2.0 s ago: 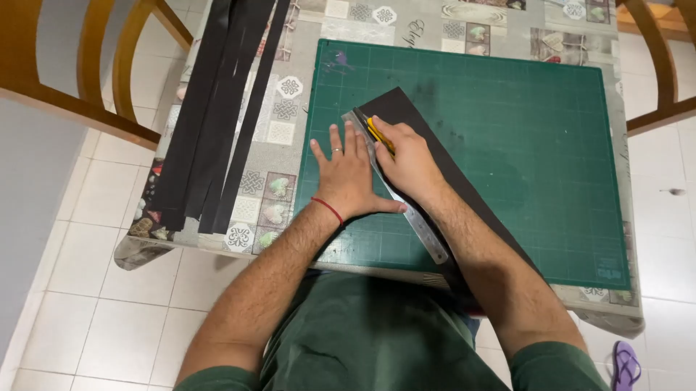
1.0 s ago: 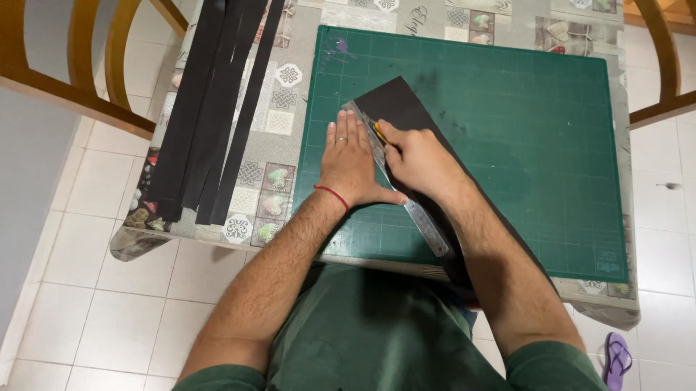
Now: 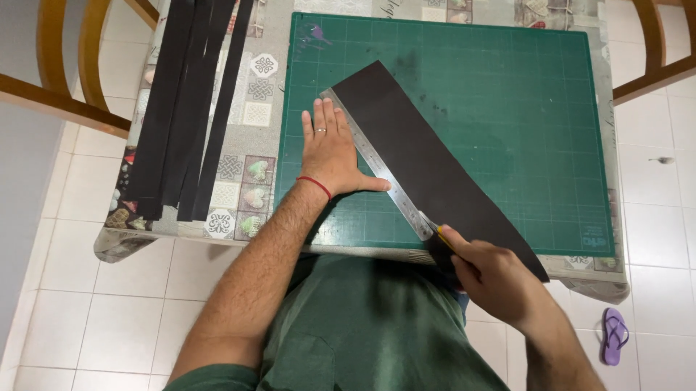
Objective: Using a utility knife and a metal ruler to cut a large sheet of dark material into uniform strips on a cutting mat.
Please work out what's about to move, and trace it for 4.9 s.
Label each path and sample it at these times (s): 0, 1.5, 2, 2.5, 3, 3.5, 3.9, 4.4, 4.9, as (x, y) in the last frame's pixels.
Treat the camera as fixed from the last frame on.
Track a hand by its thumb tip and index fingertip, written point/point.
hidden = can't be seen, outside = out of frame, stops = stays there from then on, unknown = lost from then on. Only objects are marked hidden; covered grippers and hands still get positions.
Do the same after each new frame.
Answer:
yellow utility knife: (444, 236) (383, 130) (350, 102) (350, 104) (357, 119) (397, 175) (437, 229) (459, 257) (480, 244)
right hand: (463, 263)/(444, 230) (393, 153)/(380, 116) (359, 118)/(351, 95) (358, 120)/(350, 98) (365, 129)/(357, 113) (408, 191)/(396, 171) (457, 256)/(439, 222) (479, 289)/(460, 249) (469, 257)/(478, 251)

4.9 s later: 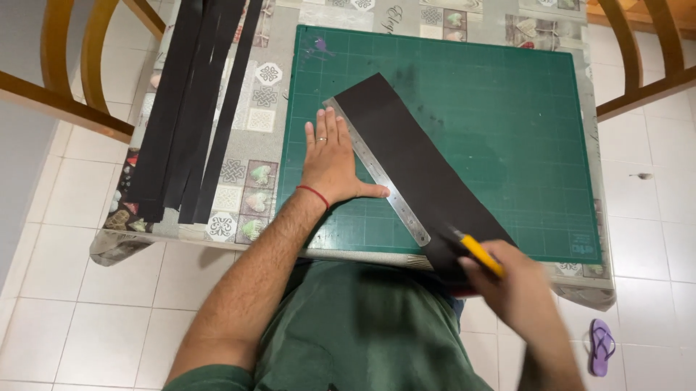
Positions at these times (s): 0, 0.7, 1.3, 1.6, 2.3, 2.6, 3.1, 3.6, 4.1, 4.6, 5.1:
yellow utility knife: (476, 251) (432, 229) (426, 234) (426, 234) (425, 234) (423, 235) (465, 204) (481, 137) (489, 182) (486, 190) (489, 173)
metal ruler: (377, 172) (379, 177) (379, 169) (378, 173) (379, 174) (378, 167) (389, 163) (397, 112) (449, 118) (425, 132) (410, 124)
wide dark sheet: (432, 185) (433, 189) (437, 182) (436, 185) (434, 185) (438, 181) (443, 171) (445, 174) (423, 168) (410, 170) (417, 165)
left hand: (389, 196)/(338, 116) (376, 142)/(337, 106) (351, 107)/(354, 93) (346, 106)/(349, 95) (349, 104)/(350, 96) (353, 98)/(349, 92) (332, 75)/(312, 72) (414, 186)/(392, 131) (401, 143)/(354, 110) (381, 157)/(365, 100) (407, 149)/(373, 82)
right hand: (466, 263)/(475, 258) (420, 250)/(437, 243) (421, 249)/(434, 239) (421, 248)/(435, 242) (419, 251)/(432, 242) (426, 242)/(430, 246) (443, 213)/(455, 216) (450, 146)/(463, 147) (458, 195)/(478, 195) (453, 207)/(472, 207) (454, 195)/(473, 191)

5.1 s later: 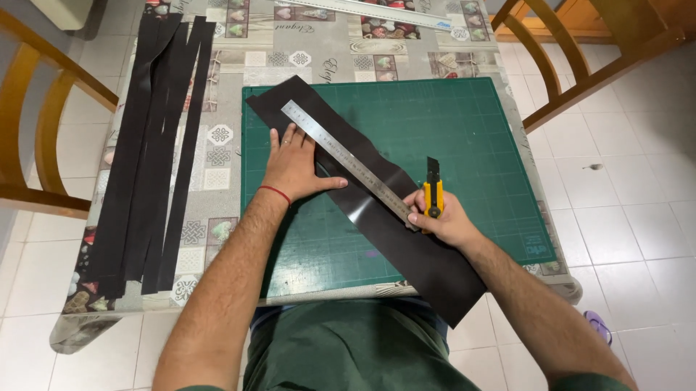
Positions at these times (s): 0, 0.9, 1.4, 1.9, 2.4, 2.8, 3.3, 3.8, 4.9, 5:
yellow utility knife: (433, 193) (426, 176) (430, 197) (433, 238) (430, 223) (426, 225) (427, 233) (436, 252) (409, 259) (410, 258)
metal ruler: (349, 162) (335, 149) (364, 149) (375, 174) (378, 162) (371, 168) (368, 172) (377, 188) (363, 215) (363, 215)
wide dark sheet: (364, 198) (357, 191) (357, 182) (350, 176) (348, 171) (347, 172) (347, 172) (350, 166) stops
left hand: (353, 185)/(313, 128) (320, 167)/(324, 155) (343, 199)/(324, 160) (317, 178)/(318, 153) (323, 179)/(314, 151) (323, 176)/(313, 153) (315, 174)/(313, 154) (333, 197)/(314, 152) (315, 179)/(313, 165) (312, 177)/(310, 170)
right hand: (406, 219)/(422, 212) (402, 202)/(419, 193) (409, 219)/(422, 210) (419, 243)/(424, 243) (424, 227)/(428, 227) (422, 230)/(427, 228) (421, 237)/(426, 234) (422, 254)/(429, 237) (408, 271)/(413, 249) (408, 271)/(413, 250)

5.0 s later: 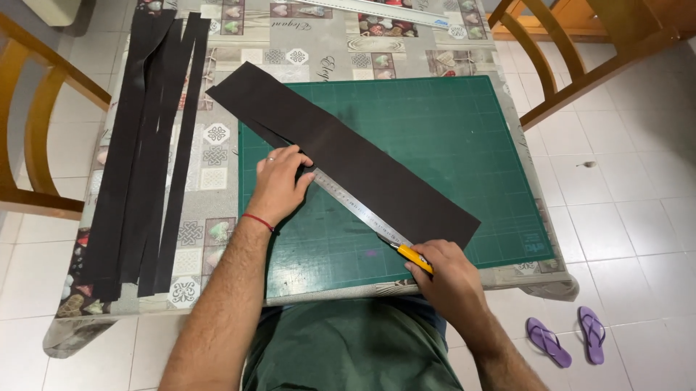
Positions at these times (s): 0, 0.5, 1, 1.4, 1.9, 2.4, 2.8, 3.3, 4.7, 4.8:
yellow utility knife: (411, 255) (415, 261) (421, 262) (421, 262) (421, 260) (426, 255) (431, 254) (455, 264) (453, 255) (454, 255)
right hand: (409, 268)/(414, 247) (412, 268)/(417, 253) (417, 266)/(419, 257) (418, 265)/(421, 257) (416, 263)/(422, 254) (420, 261)/(427, 248) (422, 259)/(432, 247) (438, 271)/(459, 266) (441, 265)/(455, 256) (441, 266)/(455, 256)

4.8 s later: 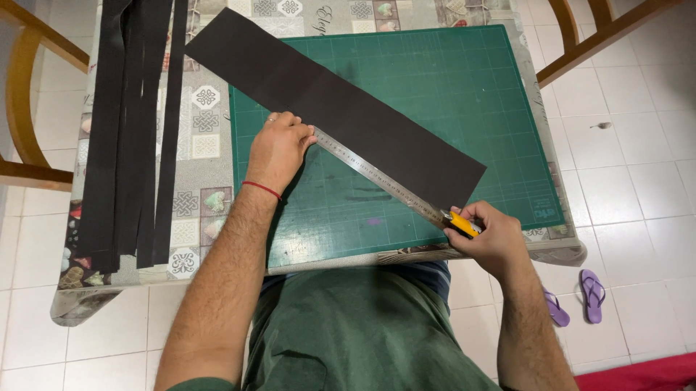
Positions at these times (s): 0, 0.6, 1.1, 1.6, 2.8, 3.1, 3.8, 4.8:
yellow utility knife: (460, 224) (419, 227) (346, 124) (326, 119) (336, 140) (354, 163) (413, 230) (329, 125)
metal ruler: (380, 178) (353, 172) stops
wide dark sheet: (343, 115) (331, 101) stops
left hand: (316, 138)/(310, 137) (345, 152)/(296, 107) (358, 183)/(305, 120) stops
right hand: (446, 234)/(462, 224) (408, 235)/(420, 223) (347, 132)/(336, 108) (332, 127)/(321, 108) (349, 156)/(333, 138) (365, 176)/(351, 163) (434, 250)/(412, 219) (338, 139)/(326, 118)

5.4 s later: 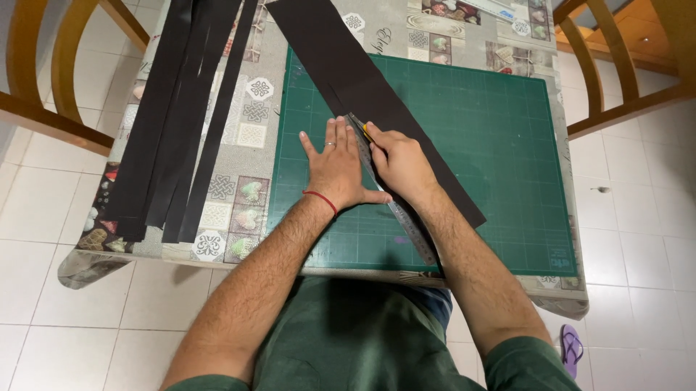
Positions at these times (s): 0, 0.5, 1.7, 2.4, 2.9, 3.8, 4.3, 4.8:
yellow utility knife: (367, 131) (366, 134) (449, 271) (487, 287) (453, 207) (467, 227) (489, 203) (443, 141)
right hand: (372, 145)/(365, 126) (370, 146)/(362, 138) (466, 298)/(453, 264) (478, 302)/(484, 260) (431, 231)/(459, 217) (450, 229)/(463, 232) (470, 212)/(484, 215) (421, 162)/(448, 161)

